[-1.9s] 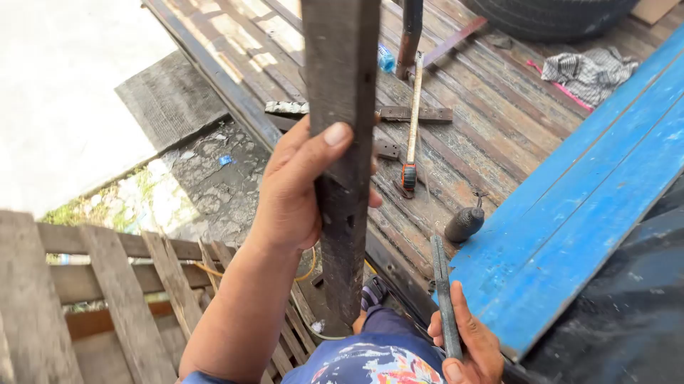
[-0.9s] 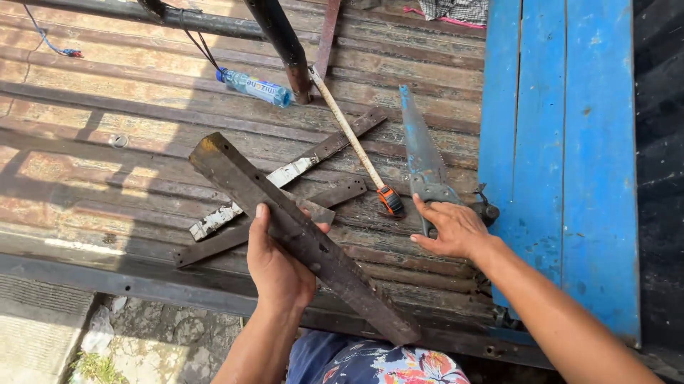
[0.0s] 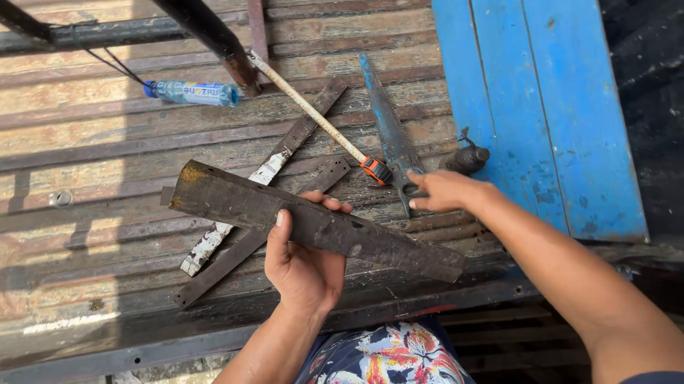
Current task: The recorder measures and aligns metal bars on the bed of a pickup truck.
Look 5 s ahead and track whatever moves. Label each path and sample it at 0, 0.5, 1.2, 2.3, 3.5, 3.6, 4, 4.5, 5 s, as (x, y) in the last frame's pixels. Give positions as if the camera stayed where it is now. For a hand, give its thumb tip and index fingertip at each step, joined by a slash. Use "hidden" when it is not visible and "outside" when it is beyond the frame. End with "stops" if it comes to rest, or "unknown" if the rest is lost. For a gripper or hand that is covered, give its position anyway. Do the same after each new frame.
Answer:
dark wooden bar with drilled holes: (312, 224) (451, 261) (661, 371) (497, 314) (450, 282) (457, 272) (457, 275) (399, 260) (281, 222)
left hand: (279, 215)/(316, 197) (459, 280)/(479, 261) (596, 352)/(631, 296) (394, 327)/(388, 293) (326, 219)/(344, 216) (313, 230)/(310, 197) (361, 236)/(374, 227) (282, 219)/(325, 205) (220, 182)/(257, 167)
right hand: (413, 206)/(411, 169) (480, 336)/(502, 306) (575, 376)/(582, 375) (537, 332)/(532, 294) (501, 326)/(524, 302) (503, 319)/(522, 297) (499, 314)/(510, 297) (460, 293)/(453, 266) (344, 217)/(342, 196)

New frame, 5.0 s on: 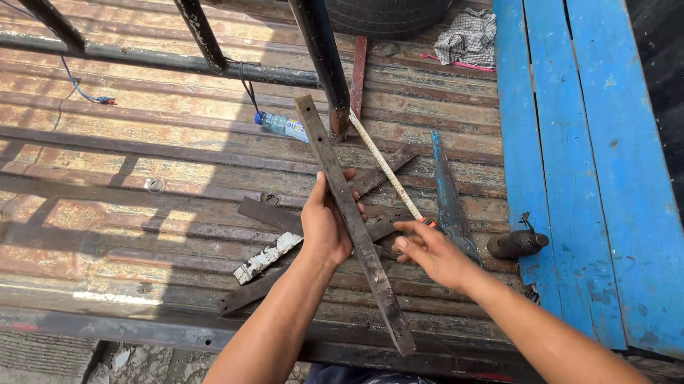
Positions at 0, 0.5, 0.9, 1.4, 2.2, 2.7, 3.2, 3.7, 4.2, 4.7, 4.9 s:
dark wooden bar with drilled holes: (354, 225) (344, 202) (346, 198) (351, 196) (383, 130) (362, 57) (360, 47) (360, 42) (361, 40) (379, 55) (402, 67)
orange tape measure: (429, 225) (416, 211) (457, 190) stops
left hand: (319, 174)/(352, 174) (321, 159)/(351, 161) (322, 158)/(353, 160) (353, 167)/(348, 158) (341, 156)/(317, 143) (340, 156)/(319, 144) (338, 151)/(322, 143) (337, 149)/(325, 143) (337, 151)/(327, 145) (337, 152)/(330, 145) (343, 163)/(341, 151)
right hand: (400, 243)/(396, 227) (414, 227)/(433, 209) (448, 196)/(469, 198) (438, 193)/(460, 180) (382, 188)/(370, 182) (362, 94)/(358, 101) (359, 88)/(357, 94) (357, 88)/(356, 93) (356, 93)/(359, 99) (397, 85)/(393, 93) (427, 117)/(416, 121)

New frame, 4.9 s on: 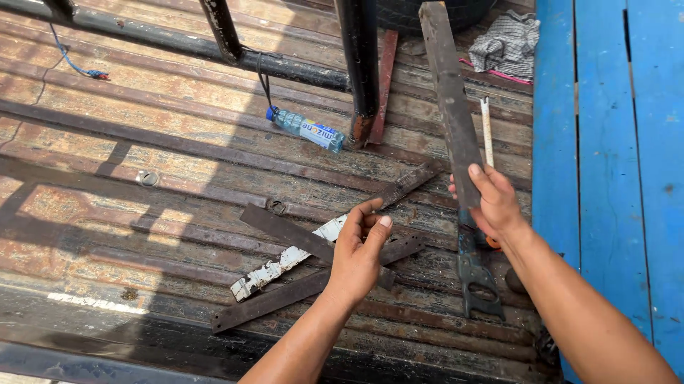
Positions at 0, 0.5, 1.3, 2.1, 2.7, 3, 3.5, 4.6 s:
dark wooden bar with drilled holes: (452, 107) (442, 279) (461, 284) (454, 290) (437, 274) (431, 189) (409, 122) (400, 111)
left hand: (386, 222)/(381, 202) (436, 277)/(453, 250) (462, 329)/(476, 316) (438, 275)/(450, 270) (421, 259)/(432, 246) (411, 250)/(405, 233) (411, 243)/(401, 231) (408, 227)/(400, 223)
right hand: (476, 166)/(460, 167) outside/(484, 344) (477, 383)/(509, 349) outside/(482, 354) (448, 357)/(430, 326) (422, 244)/(421, 228) (401, 162)/(406, 154) (399, 123)/(389, 119)

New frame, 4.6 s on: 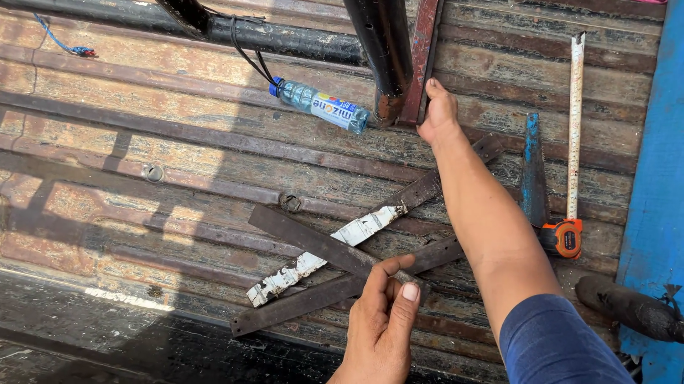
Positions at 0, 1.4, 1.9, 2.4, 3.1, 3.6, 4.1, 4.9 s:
dark wooden bar with drilled holes: (433, 59) (432, 58) (432, 57) (431, 55) (464, 47) (632, 71) (583, 243) (357, 288)
left hand: (412, 283)/(408, 261) (418, 288)/(414, 266) (418, 288)/(414, 264) (416, 289)/(413, 267) (412, 290)/(410, 267) (432, 305)/(429, 278) (462, 330)/(448, 298) (303, 245)/(371, 249)
right hand: (430, 77)/(417, 70) (427, 77)/(416, 74) (427, 76)/(418, 73) (431, 81)/(423, 82) (458, 86)/(449, 84) (638, 134)/(599, 137) (586, 328)/(562, 300) (459, 349)/(426, 310)

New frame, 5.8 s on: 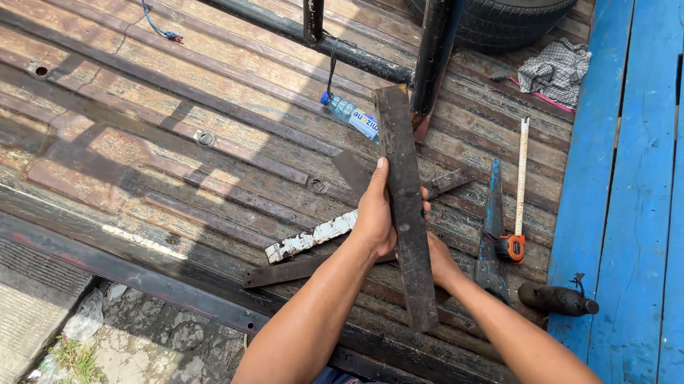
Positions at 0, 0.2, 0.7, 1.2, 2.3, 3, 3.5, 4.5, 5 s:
dark wooden bar with drilled holes: (406, 208) (403, 200) (410, 200) (416, 201) (415, 207) (422, 207) (411, 208) (404, 214) (401, 207)
plain dark wooden bar: (369, 192) (461, 204) (443, 206) (421, 214) (431, 229) (439, 234) (457, 236) (425, 221) (425, 211)
left hand: (379, 160)/(417, 182) (376, 157)/(414, 175) (387, 161)/(428, 160) (379, 172)/(433, 172) (403, 182)/(444, 190) (413, 190)/(449, 198) (410, 169)/(420, 179) (414, 152)/(431, 165) (410, 152)/(431, 162)
right hand: (399, 257)/(406, 237) (452, 251)/(467, 238) (444, 281)/(473, 257) (424, 279)/(452, 251) (410, 278)/(452, 241) (421, 275)/(460, 243) (437, 273)/(465, 239) (425, 213)/(437, 180) (423, 211)/(451, 172)

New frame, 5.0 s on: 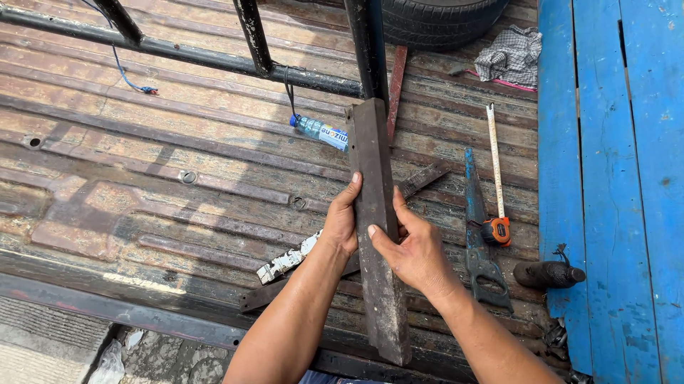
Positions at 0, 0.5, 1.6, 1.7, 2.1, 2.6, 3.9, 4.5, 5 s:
dark wooden bar with drilled holes: (359, 229) (366, 216) (374, 217) (374, 216) (359, 218) (361, 225) (366, 226) (343, 204) (345, 208)
plain dark wooden bar: (382, 229) (356, 233) (363, 235) (363, 235) (368, 222) (381, 220) (385, 220) (361, 198) (362, 203)
left hand: (356, 174)/(380, 180) (324, 180)/(371, 165) (333, 179)/(372, 167) (332, 179)/(373, 165) (323, 177)/(366, 168) (349, 179)/(377, 177) (361, 180)/(385, 185) (331, 167)/(353, 171) (333, 168)/(352, 173)
right hand: (374, 231)/(395, 187) (348, 252)/(363, 195) (353, 247)/(371, 189) (354, 246)/(371, 190) (371, 232)/(382, 186) (379, 224)/(389, 187) (372, 234)/(383, 187) (404, 303)/(412, 250) (399, 311)/(401, 280)

